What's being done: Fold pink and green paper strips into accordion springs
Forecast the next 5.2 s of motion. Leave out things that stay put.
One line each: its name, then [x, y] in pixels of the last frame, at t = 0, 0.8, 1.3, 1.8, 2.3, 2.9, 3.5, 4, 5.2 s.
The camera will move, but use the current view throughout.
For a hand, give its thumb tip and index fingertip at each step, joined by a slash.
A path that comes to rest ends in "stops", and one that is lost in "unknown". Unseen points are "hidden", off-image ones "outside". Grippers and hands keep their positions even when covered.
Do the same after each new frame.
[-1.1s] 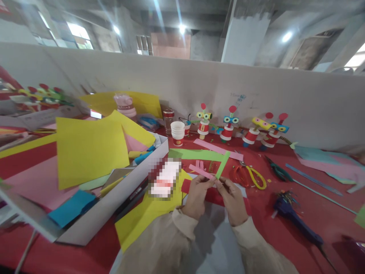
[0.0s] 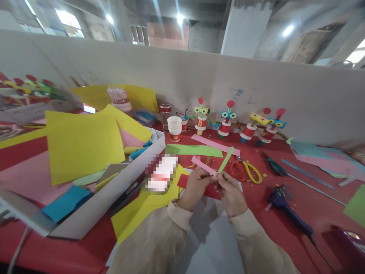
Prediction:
left hand: [220, 178]/[219, 184] [221, 177]/[221, 177] [215, 170]/[215, 175] [213, 169]/[215, 172] [217, 175]/[216, 171] [216, 175]/[214, 172] [216, 173]/[213, 171] [211, 168]/[211, 169] [214, 172]/[214, 171]
right hand: [218, 175]/[217, 179] [218, 176]/[217, 177] [214, 177]/[211, 176] [214, 177]/[212, 172] [217, 175]/[216, 174] [217, 175]/[217, 174] [214, 178]/[211, 174] [217, 174]/[213, 179] [215, 176]/[212, 175]

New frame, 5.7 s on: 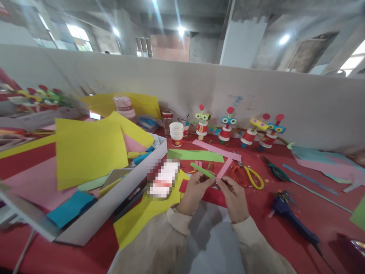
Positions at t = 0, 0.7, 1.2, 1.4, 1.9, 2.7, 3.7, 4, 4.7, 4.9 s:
joined pink and green paper strips: [217, 177] [216, 180] [215, 181] [215, 180] [216, 179] [219, 178] [219, 177] [219, 177] [211, 176] [205, 174]
left hand: [217, 178]/[216, 177] [217, 182]/[215, 181] [217, 181]/[214, 182] [218, 180]/[216, 182] [217, 181]/[215, 182] [218, 180]/[213, 182] [220, 183]/[218, 180] [218, 181]/[217, 180] [212, 176]/[208, 176] [207, 172]/[203, 172]
right hand: [218, 180]/[216, 181] [216, 183]/[216, 184] [216, 183]/[216, 189] [217, 182]/[216, 186] [216, 183]/[216, 186] [220, 180]/[219, 183] [222, 178]/[218, 184] [221, 178]/[217, 185] [245, 185]/[242, 185] [238, 199]/[234, 192]

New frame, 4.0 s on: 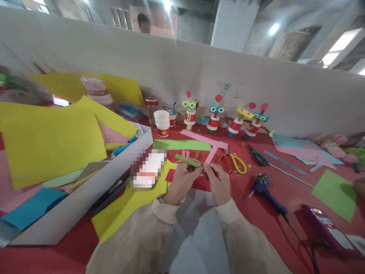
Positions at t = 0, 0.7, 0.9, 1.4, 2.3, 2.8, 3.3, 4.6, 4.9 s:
joined pink and green paper strips: [204, 164] [197, 164] [191, 162] [188, 156] [176, 146] [213, 241] [196, 224] [147, 198] [143, 200]
wide red paper strip: [198, 182] [198, 182] [198, 182] [201, 177] [206, 145] [202, 174] stops
left hand: [204, 168]/[202, 167] [198, 165]/[194, 164] [192, 161]/[189, 161] [188, 156]/[186, 156] [178, 147]/[173, 148] [215, 243]/[215, 243] [199, 224]/[199, 222] [148, 198]/[144, 199] [141, 204]/[137, 205]
right hand: [206, 165]/[203, 172] [229, 170]/[226, 171] [222, 184]/[219, 178] [213, 187]/[209, 179] [230, 168]/[227, 160] [209, 203]/[203, 195] [206, 226]/[196, 214] [180, 233]/[174, 219] [175, 203]/[169, 193]

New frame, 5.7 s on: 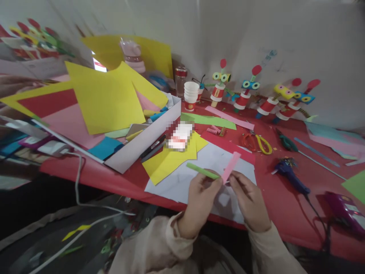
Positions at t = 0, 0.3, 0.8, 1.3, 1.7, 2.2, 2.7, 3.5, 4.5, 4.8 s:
joined pink and green paper strips: [222, 179] [237, 180] [227, 179] [237, 189] [237, 182] [251, 168] [240, 136] [234, 139] [233, 140] [233, 142]
left hand: [224, 181]/[224, 180] [237, 182]/[239, 182] [226, 179]/[225, 179] [236, 189]/[238, 190] [239, 183]/[239, 184] [252, 172]/[248, 169] [242, 135]/[239, 135] [237, 139]/[236, 140] [233, 143]/[228, 141] [234, 143]/[228, 141]
right hand: [231, 179]/[224, 172] [237, 185]/[234, 175] [228, 199]/[228, 181] [230, 196]/[223, 180] [240, 191]/[235, 180] [253, 175]/[249, 170] [243, 137]/[240, 138] [234, 139]/[232, 141] [234, 140]/[232, 142] [232, 141]/[230, 143]

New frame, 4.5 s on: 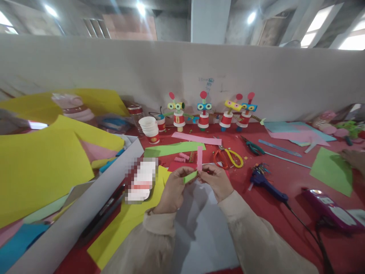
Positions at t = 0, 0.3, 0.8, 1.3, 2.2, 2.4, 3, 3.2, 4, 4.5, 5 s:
left hand: [198, 175]/[193, 173] [198, 174]/[194, 173] [196, 170]/[188, 173] [196, 168]/[194, 165] [199, 172]/[199, 174] [199, 172]/[199, 175] [195, 169]/[194, 167] [195, 170]/[195, 167] [198, 171]/[195, 171] [196, 170]/[194, 162] [196, 171]/[196, 170]

